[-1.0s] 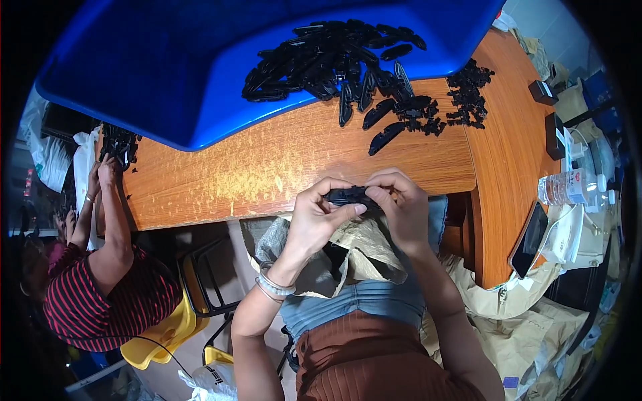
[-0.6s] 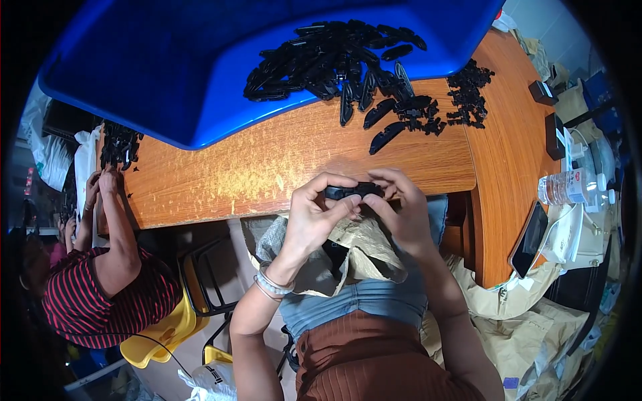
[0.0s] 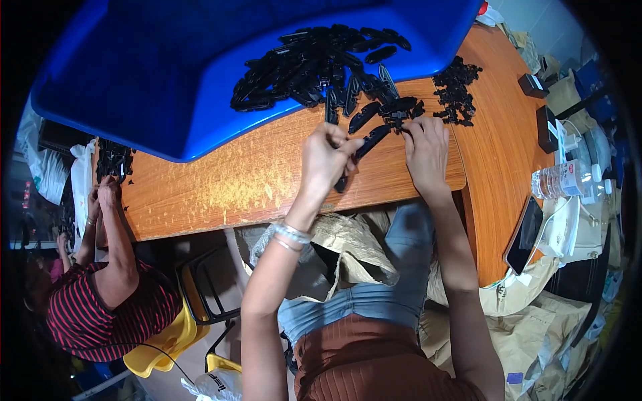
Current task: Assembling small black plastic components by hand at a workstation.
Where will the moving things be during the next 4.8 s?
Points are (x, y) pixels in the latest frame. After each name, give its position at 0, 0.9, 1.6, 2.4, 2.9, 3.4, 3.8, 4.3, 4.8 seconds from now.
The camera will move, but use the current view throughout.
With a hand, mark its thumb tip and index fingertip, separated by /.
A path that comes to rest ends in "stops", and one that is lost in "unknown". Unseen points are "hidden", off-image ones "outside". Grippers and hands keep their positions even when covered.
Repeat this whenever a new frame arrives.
black oblong plastic shell: (341, 182) (320, 201) hidden hidden hidden hidden hidden hidden hidden
black oblong plastic shell: (370, 141) (350, 193) (322, 220) hidden hidden hidden hidden hidden hidden
black oblong plastic shell: (363, 116) (363, 116) (363, 116) (354, 127) (347, 186) (346, 203) (351, 194) (324, 188) (301, 182)
black oblong plastic shell: (331, 106) (331, 106) (331, 106) (331, 106) (331, 106) (331, 106) (331, 106) (326, 102) (312, 134)
small black plastic clip: hidden hidden hidden (397, 152) (368, 178) hidden hidden hidden hidden
left hand: (359, 137)/(347, 145) (356, 200)/(351, 189) (322, 227)/(324, 220) (352, 136)/(340, 127) (351, 195)/(347, 177) (358, 210)/(354, 192) (354, 203)/(354, 187) (330, 119)/(314, 118) (311, 141)/(305, 129)
right hand: (409, 132)/(409, 125) (378, 190)/(373, 184) (359, 210)/(350, 198) (398, 143)/(391, 134) (387, 180)/(381, 170) (375, 199)/(370, 188) (373, 202)/(370, 185) (406, 118)/(404, 109) (396, 137)/(393, 126)

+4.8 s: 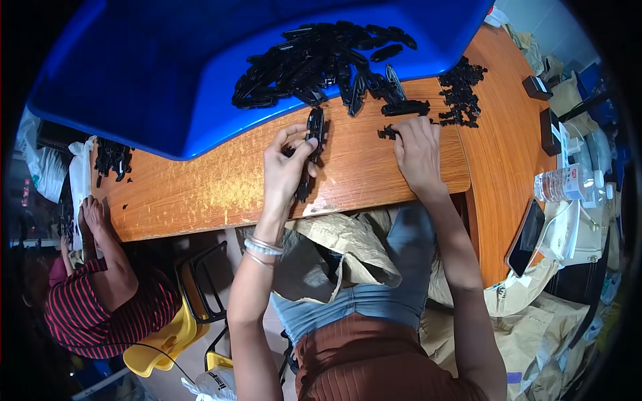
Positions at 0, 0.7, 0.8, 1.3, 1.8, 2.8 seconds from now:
black oblong plastic shell: (303, 183) (313, 199) (309, 199) (301, 211) hidden hidden
black oblong plastic shell: (315, 134) (345, 169) (338, 176) (325, 201) (313, 228) hidden
left hand: (314, 141)/(307, 128) (346, 189)/(344, 168) (340, 197)/(337, 173) (337, 209)/(332, 191) (312, 234)/(314, 225) (277, 41)/(269, 34)
right hand: (399, 137)/(397, 126) (360, 177)/(355, 166) (361, 181)/(356, 170) (357, 203)/(348, 197) (350, 218)/(340, 206) (369, 25)/(369, 22)

